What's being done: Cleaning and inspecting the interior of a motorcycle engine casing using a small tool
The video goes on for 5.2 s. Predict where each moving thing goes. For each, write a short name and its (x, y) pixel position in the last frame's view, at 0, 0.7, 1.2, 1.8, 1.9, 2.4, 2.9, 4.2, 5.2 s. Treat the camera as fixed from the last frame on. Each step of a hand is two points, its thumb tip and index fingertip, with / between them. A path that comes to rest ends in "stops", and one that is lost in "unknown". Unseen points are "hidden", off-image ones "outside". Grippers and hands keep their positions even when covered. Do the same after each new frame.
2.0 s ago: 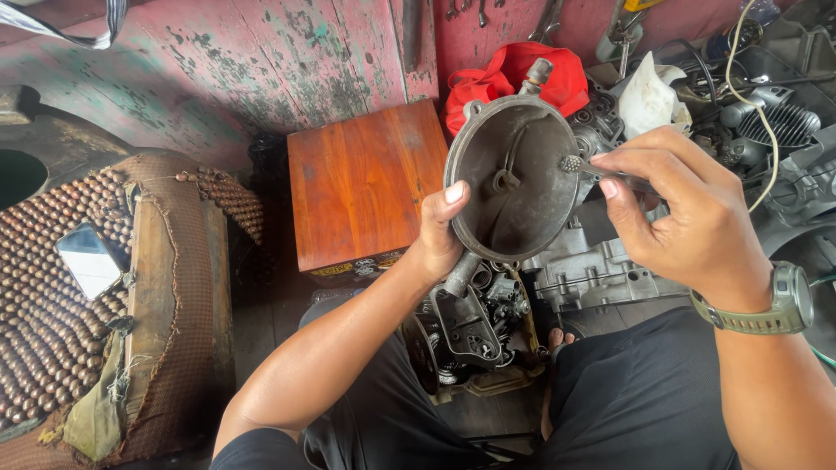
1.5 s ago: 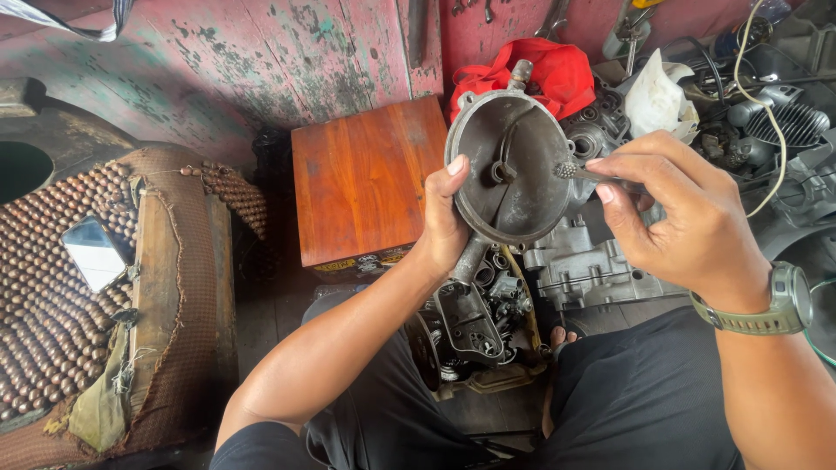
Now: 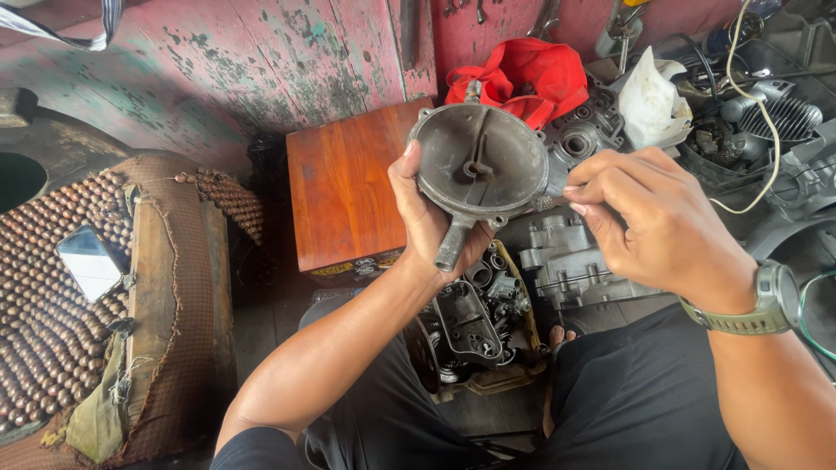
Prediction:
round gray metal engine casing: (478, 162) (487, 174) (487, 179) (489, 181) (484, 181) (481, 186) (483, 185) (492, 180) (476, 162)
blue-handled toothbrush: (564, 200) (562, 206) (531, 220) (546, 216) (531, 217) (524, 219) (591, 197) (589, 206) (577, 212)
left hand: (414, 145)/(474, 132) (428, 150)/(487, 145) (434, 155)/(490, 158) (432, 153)/(491, 158) (432, 157)/(497, 158) (428, 144)/(503, 158) (434, 139)/(502, 144) (441, 142)/(511, 133) (498, 156)/(441, 113)
right hand: (580, 198)/(588, 205) (585, 204)/(586, 213) (543, 224)/(552, 233) (570, 215)/(572, 228) (553, 218)/(552, 225) (535, 222)/(542, 231) (562, 205)/(577, 222) (561, 217)/(565, 226) (546, 228)/(560, 230)

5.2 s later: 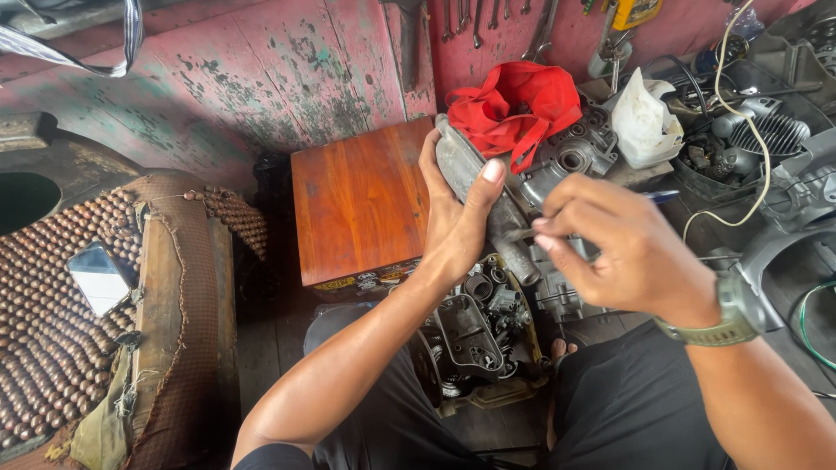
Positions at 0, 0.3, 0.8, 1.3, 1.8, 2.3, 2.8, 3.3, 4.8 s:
round gray metal engine casing: (473, 176) (469, 175) (467, 166) (481, 169) (481, 169) (482, 169) (485, 175) (498, 199) (526, 218)
blue-handled toothbrush: (568, 222) (571, 225) (603, 210) (580, 219) (589, 217) (588, 232) (617, 221) (641, 184) (570, 190)
left hand: (493, 170)/(439, 131) (501, 172)/(442, 120) (509, 171)/(433, 110) (526, 182)/(457, 117) (526, 182)/(464, 115) (519, 176)/(454, 114) (515, 184)/(466, 108) (432, 200)/(497, 151) (471, 234)/(535, 138)
right hand: (539, 237)/(553, 239) (541, 237)/(555, 242) (576, 221)/(595, 232) (550, 229)/(568, 239) (557, 228)/(569, 239) (552, 242)/(580, 253) (581, 230)/(584, 226) (627, 182)/(633, 176) (576, 196)/(578, 206)

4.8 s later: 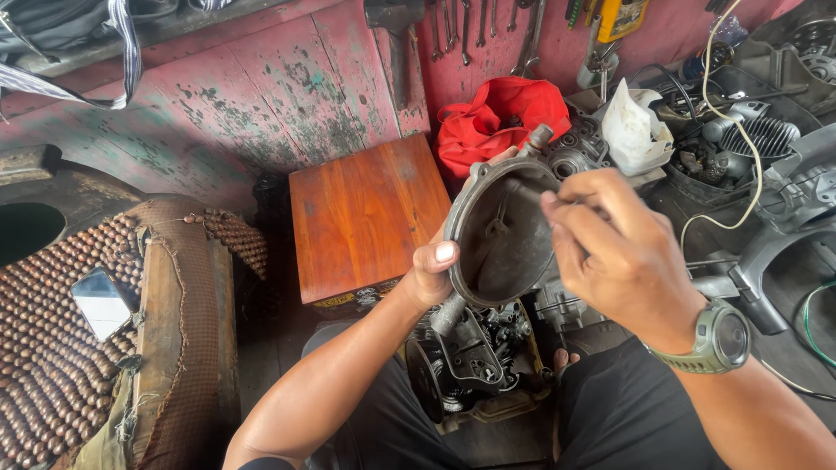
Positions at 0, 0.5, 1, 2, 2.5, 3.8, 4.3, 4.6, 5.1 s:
blue-handled toothbrush: (549, 204) (546, 209) (546, 211) (558, 208) (570, 203) (565, 206) (624, 186) stops
left hand: (452, 250)/(514, 154) (454, 253)/(504, 201) (449, 250)/(504, 215) (448, 240)/(508, 209) (449, 239)/(504, 214) (451, 226)/(505, 204) (424, 211)/(485, 186) (422, 202)/(488, 182) (430, 197)/(496, 187)
right hand: (555, 210)/(557, 219) (550, 219)/(549, 226) (550, 216)/(550, 229) (554, 218)/(551, 217) (564, 211)/(562, 215) (558, 214)/(559, 222) (611, 185)/(617, 197) (609, 181)/(609, 174) (605, 187)/(603, 175)

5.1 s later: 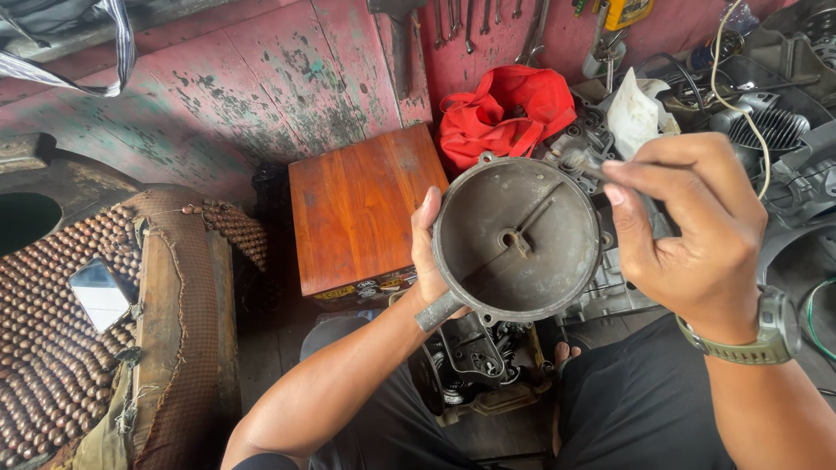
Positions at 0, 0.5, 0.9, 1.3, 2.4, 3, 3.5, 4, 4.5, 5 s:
round gray metal engine casing: (517, 239) (531, 248) (524, 246) (528, 249) (533, 250) (533, 254) (533, 253) (537, 261) stops
blue-handled toothbrush: (637, 185) (679, 185) (686, 177) (663, 192) (632, 189) (628, 193) (635, 200) (624, 201) (622, 200) (630, 204)
left hand: (433, 190)/(500, 180) (465, 196)/(527, 190) (453, 192)/(526, 190) (462, 192)/(533, 182) (465, 192)/(547, 193) (467, 192)/(546, 193) (465, 193)/(546, 195) (472, 203)/(552, 201) (478, 200)/(555, 197) (481, 202)/(558, 200)
right hand: (617, 182)/(614, 169) (632, 168)/(601, 183) (626, 172)/(609, 175) (597, 193)/(589, 203) (579, 190)/(561, 193) (573, 200)/(559, 200) (584, 201)/(567, 204) (564, 198)/(554, 207) (571, 196)/(553, 207) (574, 203)/(557, 214)

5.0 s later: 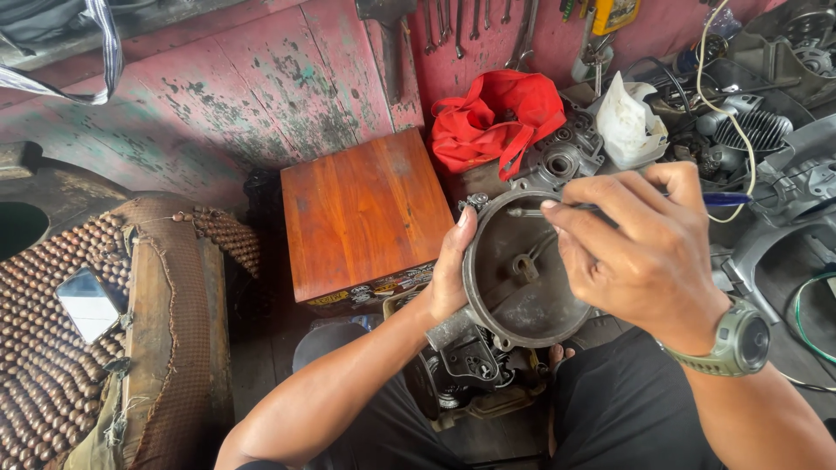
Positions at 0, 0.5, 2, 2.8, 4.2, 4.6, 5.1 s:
round gray metal engine casing: (530, 266) (526, 260) (535, 272) (533, 269) (554, 243) (542, 232) (512, 222)
blue-handled toothbrush: (617, 206) (624, 203) (611, 208) (619, 207) (641, 185) (665, 175) (650, 230)
left hand: (470, 206)/(547, 203) (461, 203)/(535, 197) (475, 208)/(551, 210) (473, 207)/(552, 208) (480, 193)/(561, 165) (445, 197)/(538, 153) (413, 202)/(500, 162)
right hand: (562, 206)/(546, 217) (573, 204)/(557, 212) (557, 211)/(542, 219) (568, 218)/(548, 218) (593, 193)/(599, 162) (654, 176)/(658, 156) (653, 203)/(641, 198)

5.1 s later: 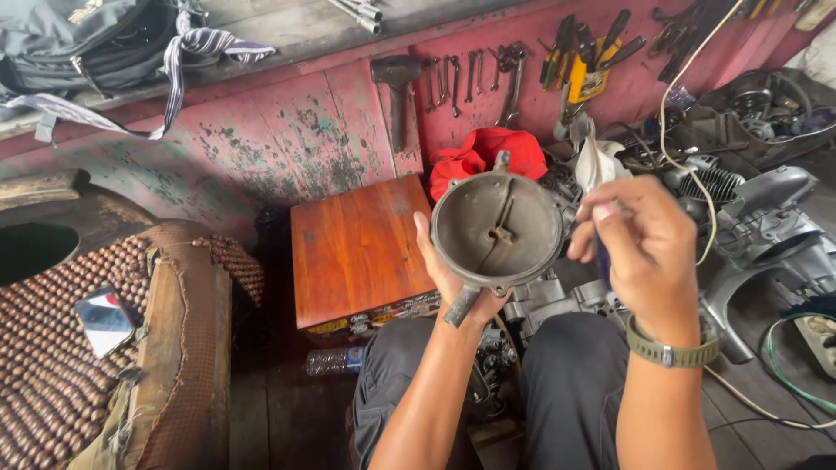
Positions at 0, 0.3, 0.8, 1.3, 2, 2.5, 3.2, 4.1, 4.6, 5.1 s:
round gray metal engine casing: (498, 232) (506, 238) (478, 225) (473, 218) (508, 232) (494, 240) (480, 230) (471, 234) stops
blue-handled toothbrush: (600, 228) (602, 220) (547, 220) (530, 227) (564, 238) (557, 262) (494, 310) (490, 312) (488, 317) (499, 314)
left hand: (418, 215)/(488, 185) (442, 230)/(474, 208) (417, 224)/(463, 193) (414, 223)/(467, 185) (445, 243)/(488, 224) (420, 230)/(482, 207) (392, 242)/(453, 200) (400, 239)/(431, 212) (387, 247)/(416, 209) (386, 248)/(434, 210)
right hand: (600, 207)/(592, 205) (607, 223)/(598, 196) (533, 212)/(525, 209) (518, 224)/(521, 211) (554, 235)/(565, 218) (549, 261)/(557, 251) (481, 307)/(482, 297) (480, 304)/(487, 303) (475, 308)/(482, 307) (491, 304)/(494, 302)

